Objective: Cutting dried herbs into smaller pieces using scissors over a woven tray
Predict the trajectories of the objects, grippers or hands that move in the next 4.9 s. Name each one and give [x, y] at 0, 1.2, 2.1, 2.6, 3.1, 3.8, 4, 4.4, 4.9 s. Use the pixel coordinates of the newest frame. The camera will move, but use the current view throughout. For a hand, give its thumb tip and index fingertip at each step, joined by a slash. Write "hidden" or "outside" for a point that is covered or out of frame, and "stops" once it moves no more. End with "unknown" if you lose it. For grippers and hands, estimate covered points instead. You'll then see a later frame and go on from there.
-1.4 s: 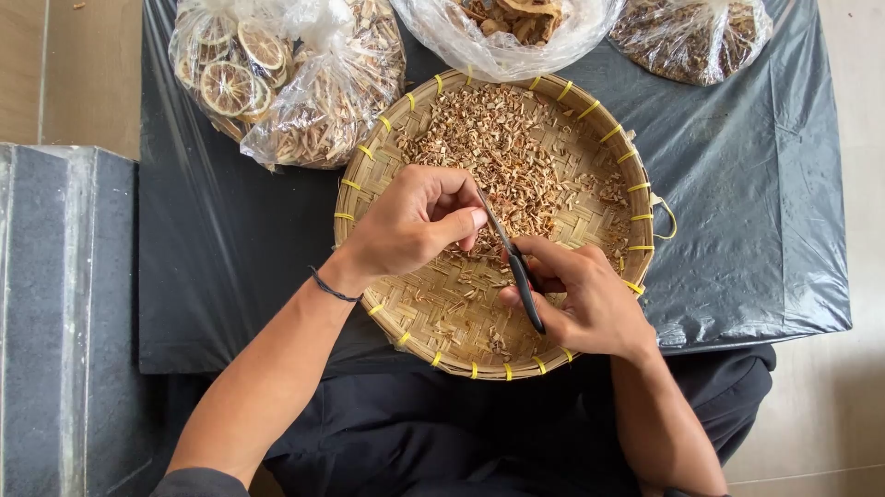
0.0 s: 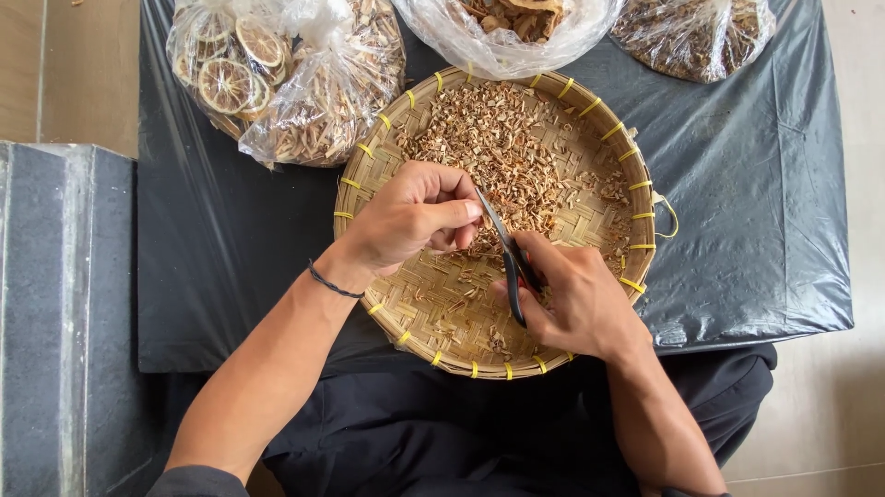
black-handled scissors: [509, 251] [527, 261] [515, 255] [515, 254] [514, 251] [527, 261] stops
small dried herb piece: [480, 211] [490, 206] [491, 216] [489, 214] [491, 213] [493, 194] [493, 194] [491, 200] [491, 204]
left hand: [482, 211]/[481, 225] [487, 215]/[492, 227] [490, 224]/[496, 239] [489, 221]/[491, 234] [492, 220]/[494, 235] [487, 199]/[492, 214] [489, 195]/[494, 211] [490, 204]/[493, 223] [488, 210]/[488, 229]
right hand: [511, 293]/[503, 253] [517, 297]/[505, 272] [505, 292]/[497, 259] [504, 293]/[500, 257] [500, 290]/[497, 254] [520, 297]/[504, 270] stops

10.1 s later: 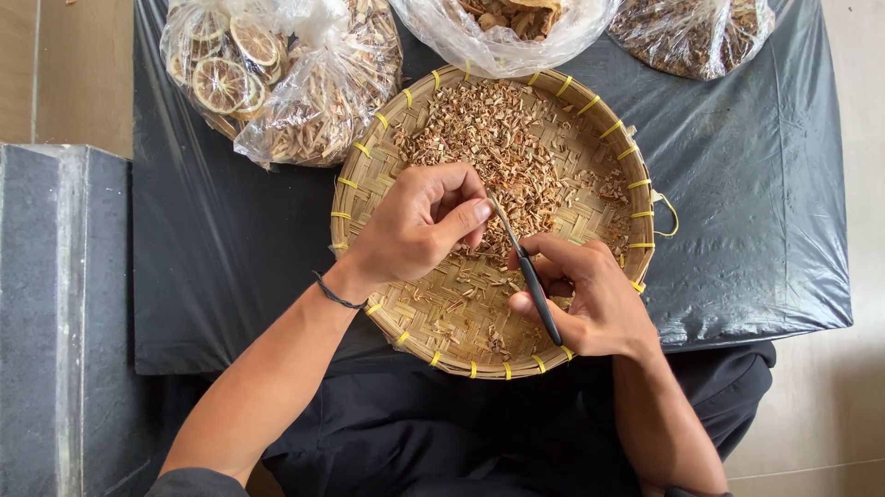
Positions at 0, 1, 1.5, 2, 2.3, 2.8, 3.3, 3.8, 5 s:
left hand: [485, 204]/[486, 230] [488, 208]/[488, 227] [489, 214]/[490, 233] [490, 214]/[487, 233] [493, 216]/[490, 236] [495, 221]/[494, 237] [493, 216]/[489, 233] [493, 198]/[488, 216] [491, 210]/[494, 225]

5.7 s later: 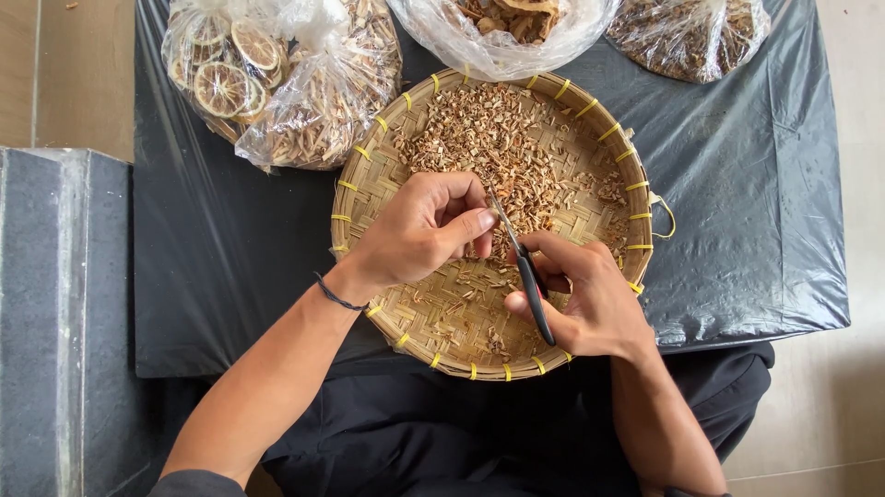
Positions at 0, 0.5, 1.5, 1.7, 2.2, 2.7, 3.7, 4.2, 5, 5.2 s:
small dried herb piece: [495, 214] [494, 208] [493, 207] [495, 213] [494, 211] [496, 213] [498, 211] [493, 195] stops
left hand: [490, 221]/[493, 239] [490, 217]/[490, 233] [489, 212]/[493, 231] [491, 215]/[495, 237] [487, 216]/[491, 238] [491, 218]/[494, 236] [495, 217]/[497, 236] [492, 200]/[491, 223] stops
right hand: [509, 302]/[502, 262] [511, 291]/[503, 265] [512, 295]/[503, 259] [508, 298]/[503, 262] [509, 296]/[501, 261] [509, 288]/[500, 257] [513, 294]/[503, 259] [512, 284]/[502, 255] [513, 297]/[502, 264] [513, 296]/[498, 261]

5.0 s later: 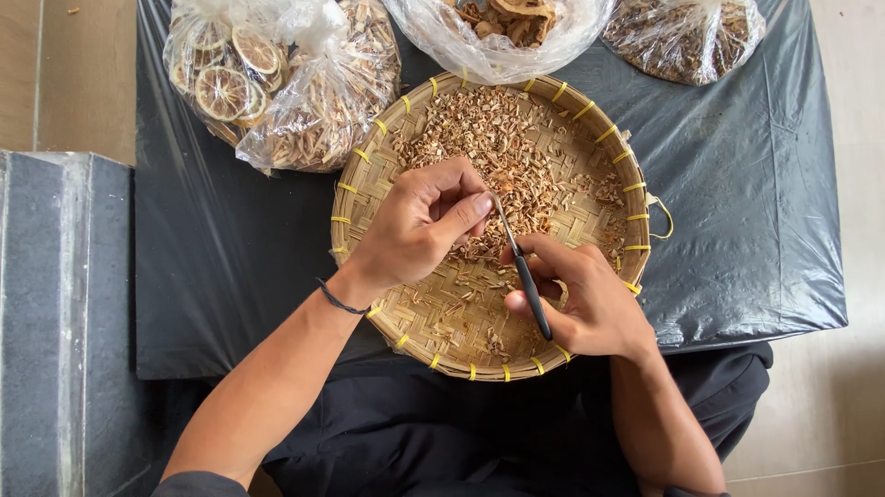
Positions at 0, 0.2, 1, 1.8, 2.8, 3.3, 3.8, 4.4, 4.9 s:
right hand: [511, 297]/[500, 264] [511, 297]/[496, 262] [511, 297]/[499, 264] [513, 296]/[503, 270] [519, 301]/[509, 272] [521, 306]/[506, 277] [513, 305]/[504, 271] [515, 293]/[501, 264] [530, 303]/[512, 282]

